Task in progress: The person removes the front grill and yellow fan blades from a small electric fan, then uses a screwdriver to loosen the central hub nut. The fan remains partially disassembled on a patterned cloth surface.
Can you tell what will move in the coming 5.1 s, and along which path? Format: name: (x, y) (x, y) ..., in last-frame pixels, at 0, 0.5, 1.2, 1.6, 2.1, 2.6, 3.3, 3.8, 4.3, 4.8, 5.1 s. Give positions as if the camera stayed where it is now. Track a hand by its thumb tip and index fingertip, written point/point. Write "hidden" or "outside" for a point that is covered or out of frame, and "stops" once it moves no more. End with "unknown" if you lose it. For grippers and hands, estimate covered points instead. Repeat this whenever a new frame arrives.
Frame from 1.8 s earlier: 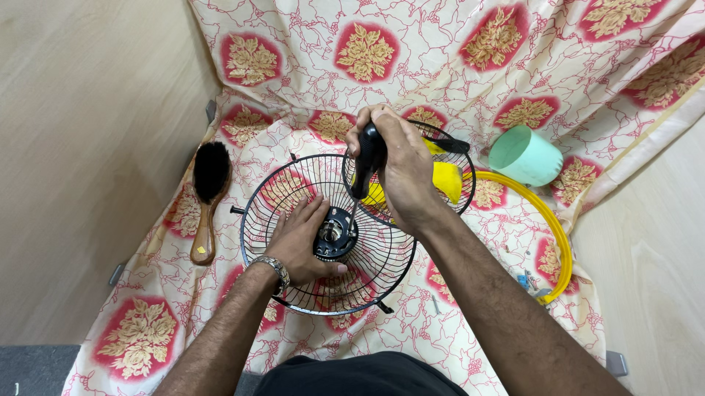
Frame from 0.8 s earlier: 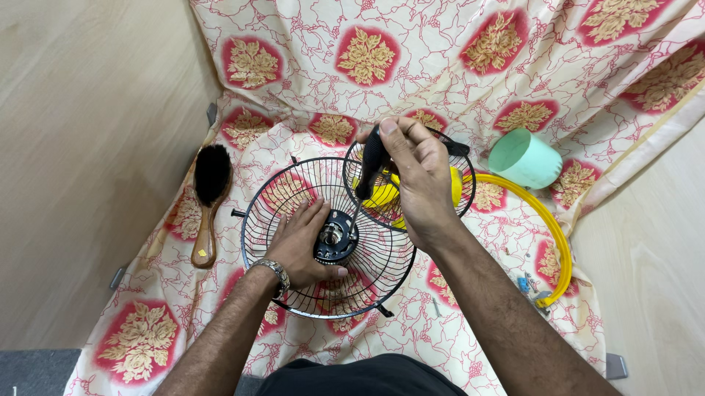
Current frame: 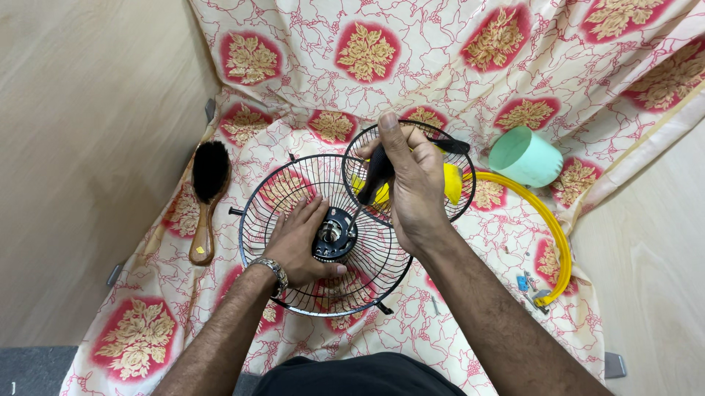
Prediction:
black-handled screwdriver: (372, 183) (360, 184) (377, 191) (364, 188) (351, 180) (368, 185) (361, 179) (360, 180) (398, 178) (450, 168) (482, 184)
left hand: (344, 275)/(324, 198) (343, 274)/(324, 198) (345, 273)/(325, 198) (345, 273)/(324, 197) (344, 273)/(324, 198) (344, 273)/(324, 198) (345, 273)/(323, 197) (357, 249)/(350, 220) (352, 238)/(351, 229) (353, 236)/(348, 236) (358, 234)/(344, 234)
right hand: (393, 121)/(377, 142) (361, 116)/(355, 150) (373, 138)/(380, 160) (352, 141)/(371, 144) (356, 130)/(336, 126) (364, 131)/(366, 131) (359, 143)/(349, 127) (373, 135)/(347, 129) (447, 141)/(421, 131) (525, 138)/(498, 136) (552, 129)/(513, 134)

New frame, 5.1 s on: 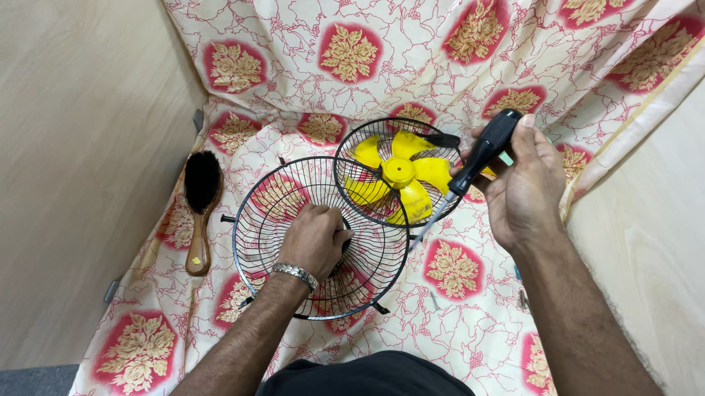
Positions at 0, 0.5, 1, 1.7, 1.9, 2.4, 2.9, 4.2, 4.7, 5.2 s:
black-handled screwdriver: (466, 177) (456, 239) (446, 249) (412, 241) (390, 233) (386, 240) (386, 236) (387, 228) (392, 233) (392, 233)
left hand: (349, 234)/(335, 235) (341, 238)/(341, 234) (345, 230)/(335, 223) (344, 246)/(330, 218) (339, 268)/(319, 213) (339, 271)/(316, 213) (337, 272)/(318, 213) (331, 279)/(326, 213) stops
right hand: (530, 119)/(493, 126) (419, 191)/(424, 208) (386, 218)/(388, 223) (365, 233)/(381, 236) (342, 231)/(375, 218) (341, 235)/(353, 220) (345, 237)/(350, 227) (352, 244)/(343, 233) (348, 243)/(350, 230) (343, 244)/(344, 227)

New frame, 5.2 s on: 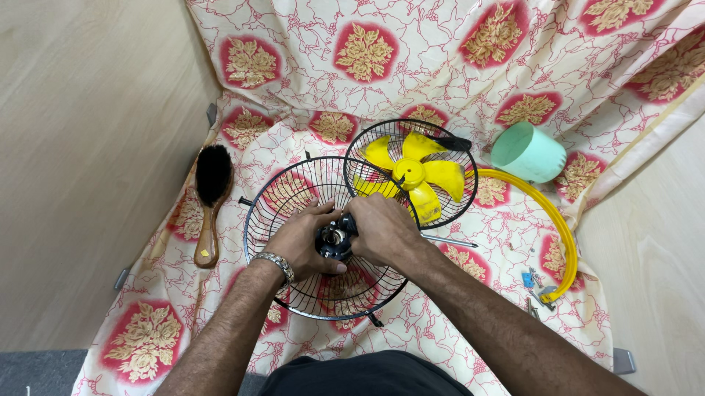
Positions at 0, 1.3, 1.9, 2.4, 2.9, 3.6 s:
black-handled screwdriver: (403, 233) (534, 305) (458, 294) (460, 278) (463, 274) (468, 277)
large black wire fan grill: (333, 236) (337, 236) (334, 235) (337, 222) (344, 211) (372, 157)
left hand: (340, 276)/(340, 211) (346, 275)/(340, 211) (260, 219)/(223, 202) (259, 218)/(259, 223) (265, 195)/(280, 204) (323, 202)/(312, 187)
right hand: (353, 242)/(355, 225) (508, 261)/(512, 260) (405, 256)/(415, 263) (416, 244)/(419, 259) (430, 229)/(437, 241) (457, 207)/(440, 221)

